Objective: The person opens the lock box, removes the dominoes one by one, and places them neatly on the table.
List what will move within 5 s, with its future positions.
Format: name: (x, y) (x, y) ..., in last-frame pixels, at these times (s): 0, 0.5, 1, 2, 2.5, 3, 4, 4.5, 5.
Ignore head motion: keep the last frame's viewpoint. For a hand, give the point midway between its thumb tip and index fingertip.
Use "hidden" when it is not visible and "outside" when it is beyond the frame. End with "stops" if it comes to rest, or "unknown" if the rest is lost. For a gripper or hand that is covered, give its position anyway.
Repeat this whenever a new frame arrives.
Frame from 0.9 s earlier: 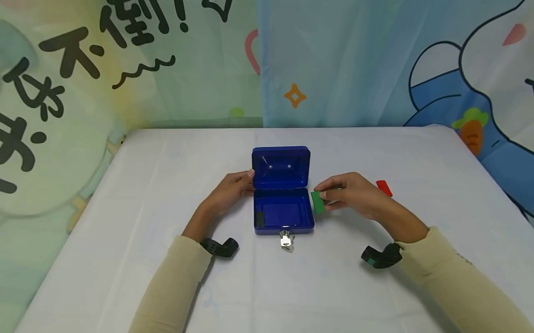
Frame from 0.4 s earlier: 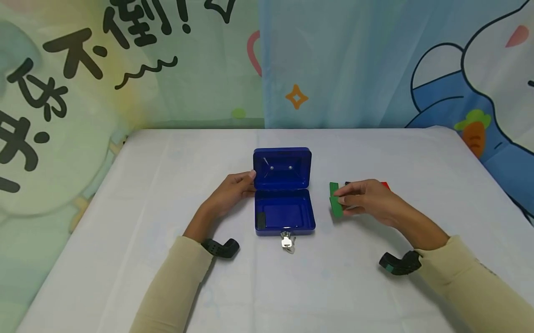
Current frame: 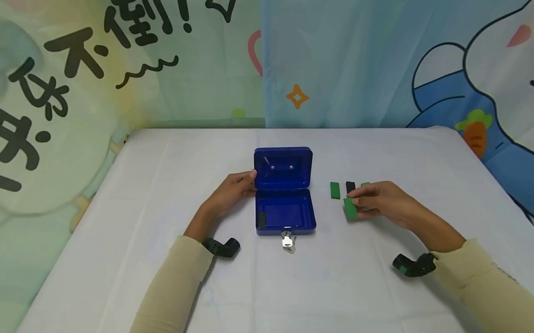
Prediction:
green domino: (350, 209) (370, 200) (387, 193) (405, 191) stops
right hand: (359, 198) (377, 190) (394, 185) (413, 181) (414, 182) (416, 174) (386, 168) (369, 172) (347, 175)

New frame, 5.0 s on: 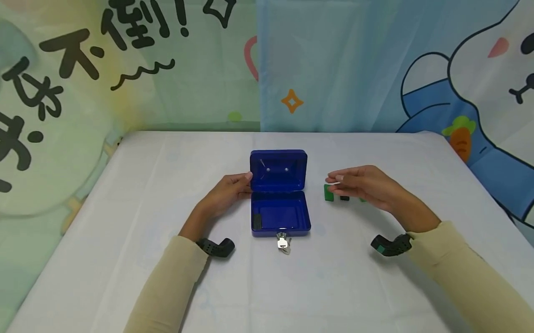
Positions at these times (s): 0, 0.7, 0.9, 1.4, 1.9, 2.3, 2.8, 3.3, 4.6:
black domino: (257, 221) (257, 221) (257, 221) (257, 221) (257, 221) (257, 221) (258, 222) (261, 219) (329, 201)
right hand: (340, 177) (303, 189) (297, 192) (279, 205) (272, 212) (274, 213) (270, 216) (271, 210) (337, 192)

